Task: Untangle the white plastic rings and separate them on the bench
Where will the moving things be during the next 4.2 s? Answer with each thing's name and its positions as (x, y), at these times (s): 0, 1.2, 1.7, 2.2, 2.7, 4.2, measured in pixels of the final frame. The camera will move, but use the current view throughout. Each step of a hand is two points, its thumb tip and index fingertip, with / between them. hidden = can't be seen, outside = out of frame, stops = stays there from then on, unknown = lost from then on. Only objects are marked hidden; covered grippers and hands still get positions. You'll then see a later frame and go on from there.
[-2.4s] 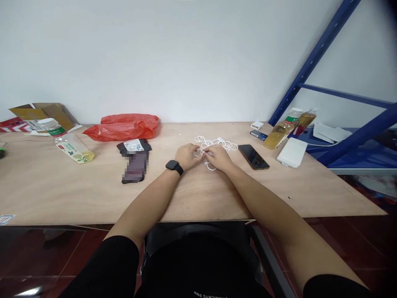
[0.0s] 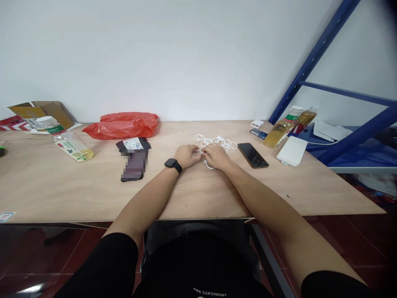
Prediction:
white plastic ring: (200, 152) (199, 152) (200, 152) (185, 150) (173, 148) (173, 148)
left hand: (202, 154)/(200, 150) (202, 154)/(200, 150) (202, 154)/(199, 150) (182, 148)/(180, 146) (200, 155)/(197, 142) (205, 157)/(201, 151)
right hand: (203, 153)/(201, 153) (203, 153)/(201, 153) (203, 153)/(200, 153) (209, 151)/(206, 147) (209, 148)/(207, 149) (203, 151)/(201, 152)

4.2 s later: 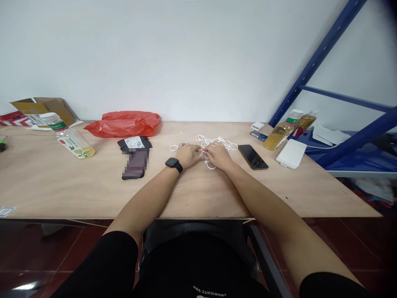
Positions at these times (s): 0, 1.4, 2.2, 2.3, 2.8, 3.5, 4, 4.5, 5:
white plastic ring: (200, 153) (204, 152) (202, 151) (201, 152) (201, 153) (201, 152) (183, 148) (179, 149) (179, 149)
white plastic ring: (211, 165) (211, 165) (211, 165) (211, 165) (211, 165) (211, 165) (212, 168) (213, 167) (204, 157)
left hand: (205, 157)/(202, 151) (207, 155)/(205, 145) (201, 154)/(199, 151) (200, 154)/(199, 154) (203, 154)/(200, 154) (205, 155)/(202, 152) (184, 148)/(182, 148) (198, 156)/(201, 152) (205, 162)/(205, 159)
right hand: (204, 152)/(201, 153) (207, 151)/(206, 151) (207, 151)/(203, 148) (206, 152)/(202, 149) (204, 151)/(202, 152) (203, 151)/(202, 154) (205, 167)/(207, 165) (210, 164)/(210, 166) (204, 154)/(203, 155)

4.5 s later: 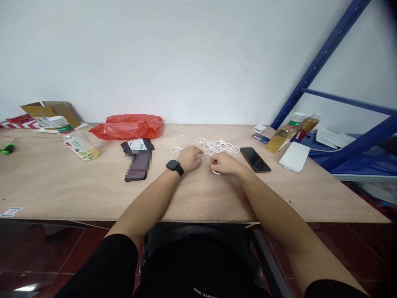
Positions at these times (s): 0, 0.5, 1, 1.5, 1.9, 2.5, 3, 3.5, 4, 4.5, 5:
white plastic ring: (215, 170) (206, 159) (205, 158) (204, 157) (194, 151) (185, 153) (177, 155) stops
left hand: (199, 159)/(202, 154) (207, 165)/(207, 161) (205, 163)/(206, 157) (206, 161)/(206, 156) (194, 155)/(194, 147) (188, 155)/(180, 149) (209, 158)/(206, 156) (209, 161)/(207, 157) (209, 159)/(207, 155) (216, 164)/(212, 157) (209, 155)/(206, 156)
right hand: (212, 166)/(212, 168) (206, 157)/(205, 157) (206, 157)/(204, 157) (206, 156)/(204, 157) (216, 149)/(214, 146) (223, 155)/(217, 153) (219, 151)/(214, 149) (220, 157)/(217, 157) (221, 147)/(218, 146) (217, 147)/(216, 146) (215, 150)/(215, 150)

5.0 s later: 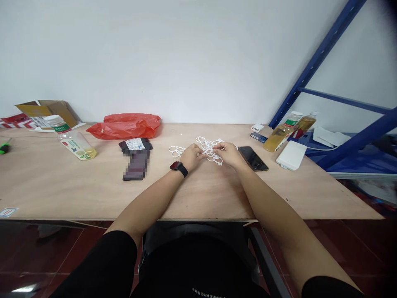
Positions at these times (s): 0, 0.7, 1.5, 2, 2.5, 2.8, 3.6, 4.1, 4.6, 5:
white plastic ring: (207, 152) (206, 152) (207, 150) (206, 150) (186, 152) hidden hidden hidden hidden hidden
white plastic ring: hidden (203, 159) (203, 159) (203, 159) (202, 158) (202, 159) (207, 150) stops
left hand: (208, 154)/(205, 155) (205, 151)/(207, 154) (208, 149)/(206, 149) (207, 149)/(207, 149) (185, 152)/(186, 153) (181, 153)/(183, 152) (208, 150)/(207, 147) (209, 151)/(207, 148) (208, 152)/(204, 151) (209, 150)/(204, 151)
right hand: (214, 150)/(213, 149) (207, 151)/(209, 150) (207, 150)/(209, 149) (206, 148)/(207, 148) (203, 158)/(202, 154) (201, 161)/(200, 158) (207, 148)/(207, 146) stops

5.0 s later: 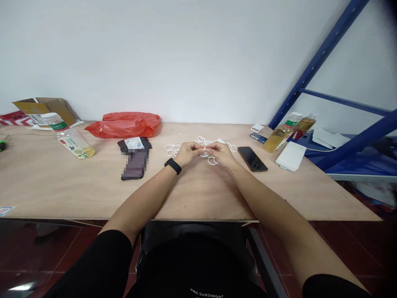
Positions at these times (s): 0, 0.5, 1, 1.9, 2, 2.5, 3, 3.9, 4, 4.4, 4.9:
white plastic ring: (204, 151) (189, 154) (183, 149) hidden hidden hidden hidden hidden hidden hidden hidden
white plastic ring: hidden hidden hidden (204, 155) (202, 155) (200, 155) (201, 153) (201, 150) (199, 148) (184, 147) hidden
left hand: (207, 150)/(203, 151) (187, 154)/(190, 154) (181, 153)/(181, 153) (203, 152)/(202, 150) (202, 152)/(203, 152) (200, 150)/(201, 152) (200, 150)/(203, 148) (200, 148)/(204, 148) (195, 146)/(199, 146) (182, 148)/(184, 150) (192, 147)/(191, 147)
right hand: (204, 150)/(206, 148) (214, 152)/(210, 150) (214, 150)/(212, 149) (205, 151)/(203, 151) (204, 151)/(201, 151) (204, 151)/(200, 148) (202, 150)/(201, 151) (203, 148)/(201, 148) (204, 150)/(201, 148) (210, 153)/(207, 151) (205, 156)/(204, 157)

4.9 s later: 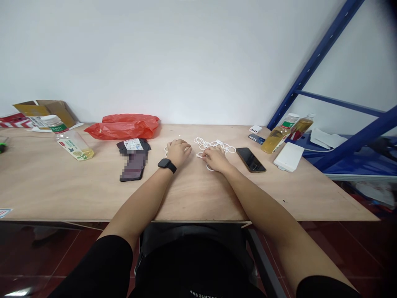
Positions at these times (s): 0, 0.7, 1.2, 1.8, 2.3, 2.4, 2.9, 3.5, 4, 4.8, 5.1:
white plastic ring: (200, 155) (202, 153) (203, 154) (201, 154) (184, 154) (185, 153) hidden hidden hidden hidden hidden
white plastic ring: hidden hidden hidden hidden (218, 164) (217, 163) (211, 156) (203, 155) (204, 155) (201, 159) (201, 161)
left hand: (191, 148)/(191, 148) (202, 152)/(202, 151) (202, 152)/(205, 151) (200, 150)/(199, 153) (183, 150)/(183, 151) (183, 151)/(183, 154) (206, 157)/(209, 153) (200, 152)/(201, 155) (205, 153)/(205, 154) (204, 156)/(202, 155) (205, 157)/(203, 156)
right hand: (204, 157)/(203, 158) (204, 150)/(204, 149) (203, 151)/(203, 149) (204, 151)/(202, 150) (217, 160)/(213, 159) (215, 161)/(213, 160) (210, 153)/(212, 156) (205, 151)/(205, 152) (204, 151)/(203, 149) (203, 155)/(203, 153) (202, 155)/(203, 154)

